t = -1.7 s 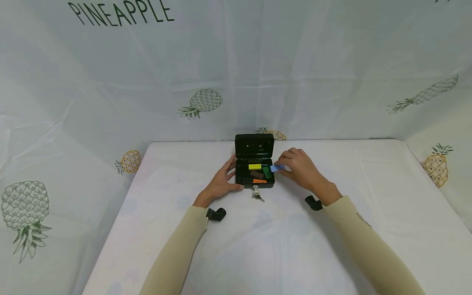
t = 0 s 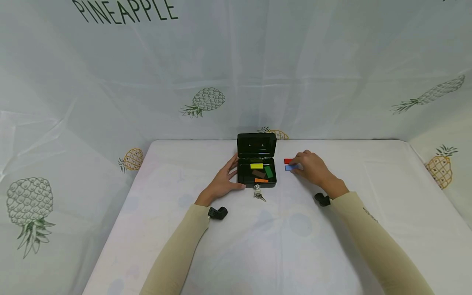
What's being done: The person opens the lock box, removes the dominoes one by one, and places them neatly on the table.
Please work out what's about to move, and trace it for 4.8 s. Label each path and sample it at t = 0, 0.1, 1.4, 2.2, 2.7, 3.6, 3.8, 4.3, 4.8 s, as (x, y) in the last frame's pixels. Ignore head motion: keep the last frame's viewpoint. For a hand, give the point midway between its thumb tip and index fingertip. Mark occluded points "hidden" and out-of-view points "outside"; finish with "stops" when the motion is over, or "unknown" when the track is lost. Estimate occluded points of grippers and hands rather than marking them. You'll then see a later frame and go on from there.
right hand: (294, 170) (293, 170) (265, 179) stops

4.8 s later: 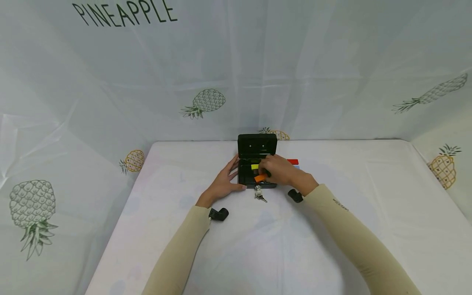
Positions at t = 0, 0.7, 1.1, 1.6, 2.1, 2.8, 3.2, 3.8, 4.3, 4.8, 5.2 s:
orange domino: (260, 178) (275, 167) (287, 169) (292, 175) stops
right hand: (264, 179) (278, 170) (291, 173) (298, 178) (298, 180) (296, 178) (288, 173) (266, 175) (263, 176) stops

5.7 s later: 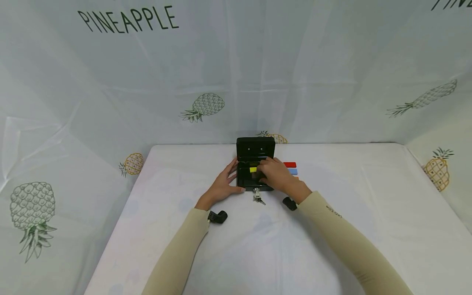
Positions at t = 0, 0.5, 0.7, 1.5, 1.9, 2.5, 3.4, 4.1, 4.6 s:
brown domino: (257, 175) (257, 176) (257, 177) (259, 173) (269, 172) (286, 174) (294, 186) stops
right hand: (260, 179) (259, 179) (259, 180) (261, 177) (271, 175) (289, 178) (298, 189) stops

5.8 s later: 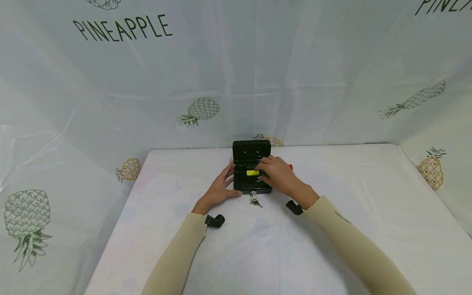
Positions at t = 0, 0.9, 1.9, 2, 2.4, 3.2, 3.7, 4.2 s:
yellow domino: (253, 173) (252, 173) (252, 176) (252, 177) (253, 177) (262, 175) (276, 174) (287, 180)
right hand: (259, 177) (253, 178) (253, 179) (254, 180) (254, 179) (265, 178) (280, 178) (291, 185)

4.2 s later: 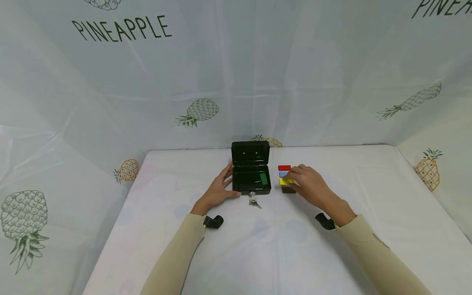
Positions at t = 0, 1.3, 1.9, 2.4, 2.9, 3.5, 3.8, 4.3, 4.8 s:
yellow domino: (286, 181) (290, 197) stops
green domino: (263, 179) (263, 179) (263, 179) (263, 179) (263, 179) (262, 178) (261, 178) (254, 176) (253, 178)
right hand: (290, 186) (294, 202) (293, 198) (279, 186) (267, 181) (264, 184) (263, 185) (256, 186) (254, 182)

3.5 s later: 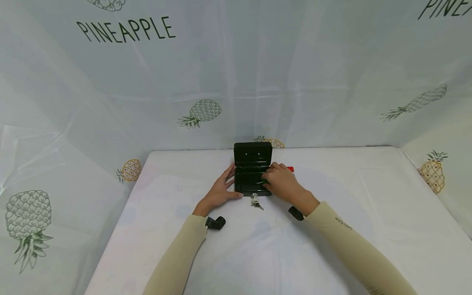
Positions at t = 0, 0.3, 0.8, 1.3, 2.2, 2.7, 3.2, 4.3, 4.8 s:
green domino: (264, 179) (264, 179) (256, 177) (255, 179) (252, 182) (252, 180) (261, 180) (290, 191) (292, 199)
right hand: (266, 185) (266, 186) (258, 187) (256, 183) (254, 184) (256, 182) (266, 182) (298, 195) (300, 203)

